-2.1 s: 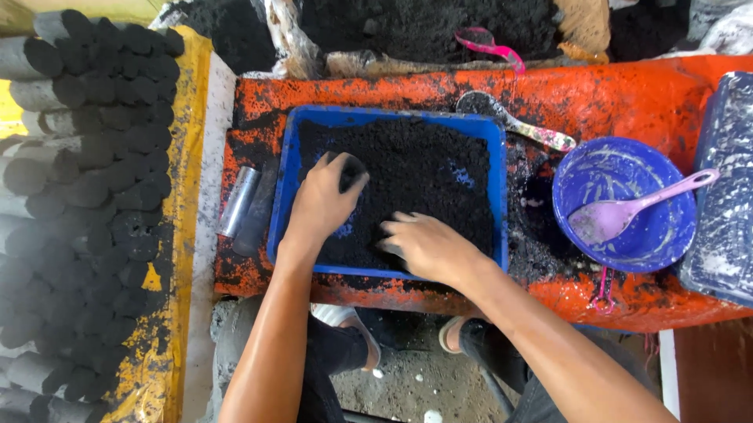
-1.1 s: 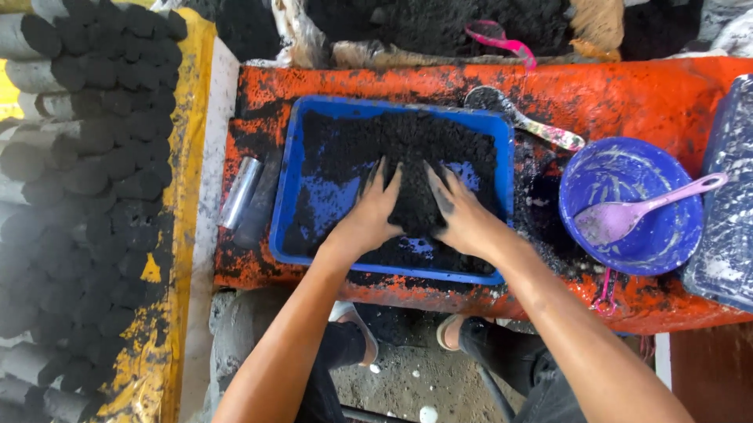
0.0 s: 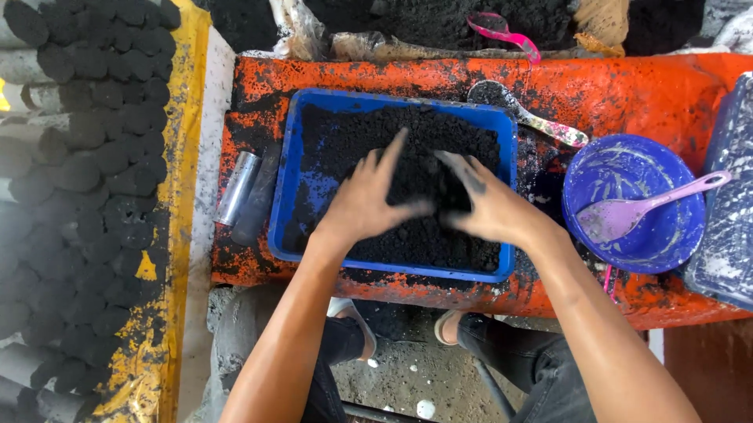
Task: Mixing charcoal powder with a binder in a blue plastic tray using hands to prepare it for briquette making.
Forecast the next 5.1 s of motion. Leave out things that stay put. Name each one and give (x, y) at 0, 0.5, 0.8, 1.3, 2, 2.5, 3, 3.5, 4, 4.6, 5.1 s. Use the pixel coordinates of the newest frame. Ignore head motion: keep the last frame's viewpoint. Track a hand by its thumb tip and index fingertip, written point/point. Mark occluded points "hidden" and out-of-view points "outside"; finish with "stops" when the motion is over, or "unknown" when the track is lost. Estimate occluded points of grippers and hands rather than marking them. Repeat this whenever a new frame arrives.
black charcoal powder mixture: (406, 186) (403, 188) (401, 188) (405, 187) (406, 188) (400, 178) (415, 187) (412, 191) (416, 198) (416, 197) (408, 195)
left hand: (438, 205)/(403, 134) (387, 192)/(384, 164) (387, 182)/(381, 152) (409, 172)/(390, 152) (404, 181)/(398, 195) (402, 202)/(368, 148) (429, 234)/(389, 177) (419, 223)/(391, 183) (421, 239)/(411, 190) (424, 238)/(424, 197) (427, 235)/(429, 218)
right hand: (440, 221)/(438, 155) (438, 206)/(431, 175) (461, 181)/(459, 153) (449, 179)/(448, 168) (445, 170)/(449, 178) (463, 265)/(481, 204) (418, 228)/(469, 154) (419, 197)/(418, 180) (440, 204)/(449, 184) (455, 180)/(457, 188) (468, 198)/(468, 193)

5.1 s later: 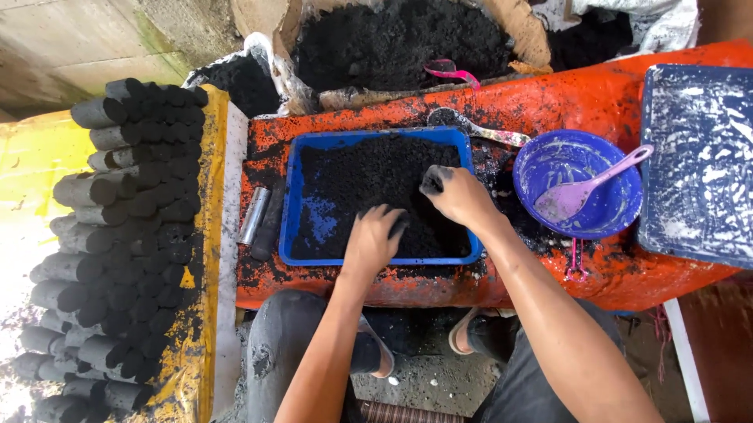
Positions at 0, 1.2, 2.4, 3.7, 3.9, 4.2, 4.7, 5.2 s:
left hand: (404, 227)/(405, 215) (380, 214)/(366, 193) (369, 160)/(354, 161) (366, 179)/(361, 181) (359, 175)/(356, 209) (366, 188)/(359, 195) (364, 188)/(353, 187) (369, 184)/(339, 172)
right hand: (428, 191)/(430, 189) (428, 217)/(432, 183) (403, 168)/(414, 152) (415, 183)/(424, 166) (423, 180)/(425, 188) (420, 174)/(419, 183) (422, 174)/(422, 173) (385, 178)/(415, 140)

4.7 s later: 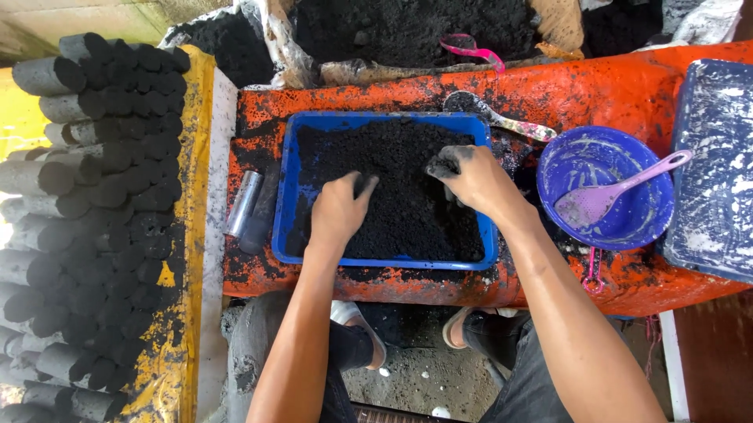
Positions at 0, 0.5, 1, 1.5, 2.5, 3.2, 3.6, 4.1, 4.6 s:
left hand: (373, 182)/(358, 178) (381, 180)/(344, 162) (377, 169)/(367, 155) (380, 158)/(352, 153) (371, 162)/(364, 156) (374, 179)/(362, 163) stops
right hand: (441, 170)/(440, 168) (397, 172)/(433, 128) (395, 189)/(397, 160) (423, 172)/(433, 155) (422, 185)/(427, 177) (418, 147)/(421, 131) (412, 152)/(410, 153) (435, 144)/(431, 124) (405, 168)/(409, 174)

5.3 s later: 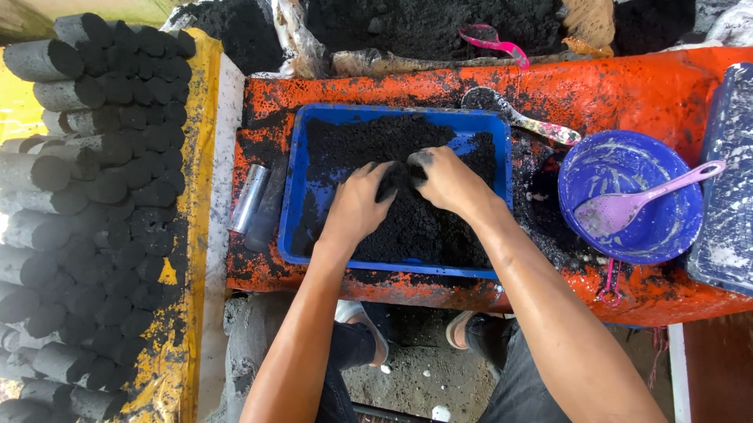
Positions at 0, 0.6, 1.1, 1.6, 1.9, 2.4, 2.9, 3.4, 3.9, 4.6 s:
left hand: (395, 192)/(392, 165) (395, 191)/(389, 165) (398, 182)/(391, 158) (400, 182)/(392, 160) (400, 182)/(393, 159) (399, 183)/(394, 160) (400, 183)/(393, 161) (420, 203)/(416, 177) (402, 198)/(405, 174) (402, 192)/(404, 183)
right hand: (413, 177)/(409, 169) (420, 194)/(419, 186) (440, 167)/(439, 150) (440, 174)/(436, 176) (446, 170)/(446, 177) (441, 175)/(443, 195) (441, 175)/(442, 186) (441, 202)/(441, 200) (431, 196)/(431, 181) (426, 186)/(429, 195)

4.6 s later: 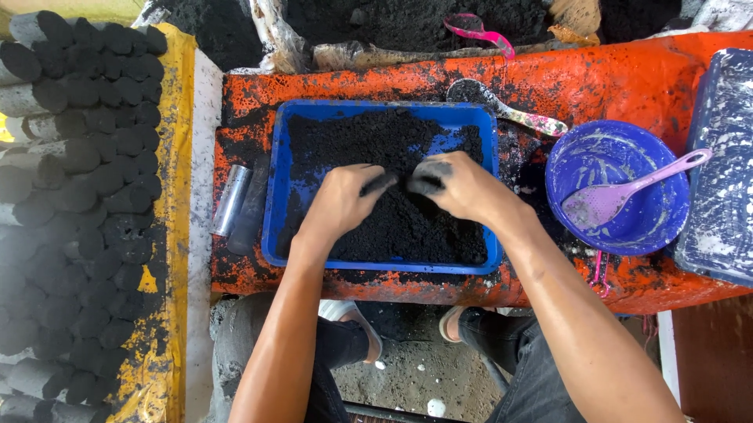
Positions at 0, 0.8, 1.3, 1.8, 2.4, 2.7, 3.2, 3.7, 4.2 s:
left hand: (386, 189)/(388, 180) (406, 221)/(359, 177) (402, 168)/(385, 147) (381, 168)/(369, 154) (386, 171)/(369, 153) (369, 180)/(359, 167) (406, 171)/(388, 150) (377, 151)/(371, 145) (383, 158)/(380, 158)
right hand: (410, 183)/(414, 192) (425, 271)/(446, 188) (401, 177)/(407, 156) (416, 171)/(423, 145) (418, 173)/(417, 154) (425, 224)/(425, 170) (391, 179)/(391, 158) (400, 167)/(411, 141) (415, 159)/(424, 144)

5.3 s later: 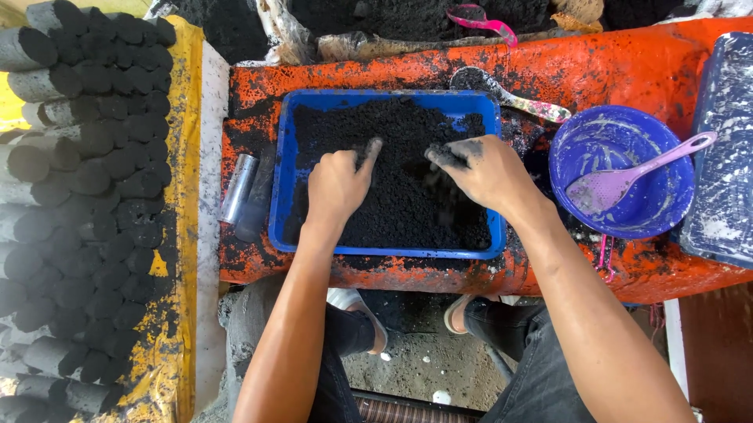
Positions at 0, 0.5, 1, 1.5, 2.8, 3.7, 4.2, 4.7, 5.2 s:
left hand: (370, 152)/(359, 184) (394, 173)/(375, 139) (429, 178)/(375, 135) (384, 135)/(379, 135) (395, 152)/(392, 146) (381, 164)/(373, 149) (374, 159)/(363, 141) (388, 176)/(351, 147) (401, 147)/(391, 131)
right hand: (437, 162)/(445, 166) (455, 225)/(456, 178) (386, 223)/(399, 137) (404, 145)/(412, 130) (408, 168)/(421, 130) (426, 158)/(428, 149) (438, 153)/(436, 143) (431, 254)/(442, 155) (397, 166)/(398, 143)

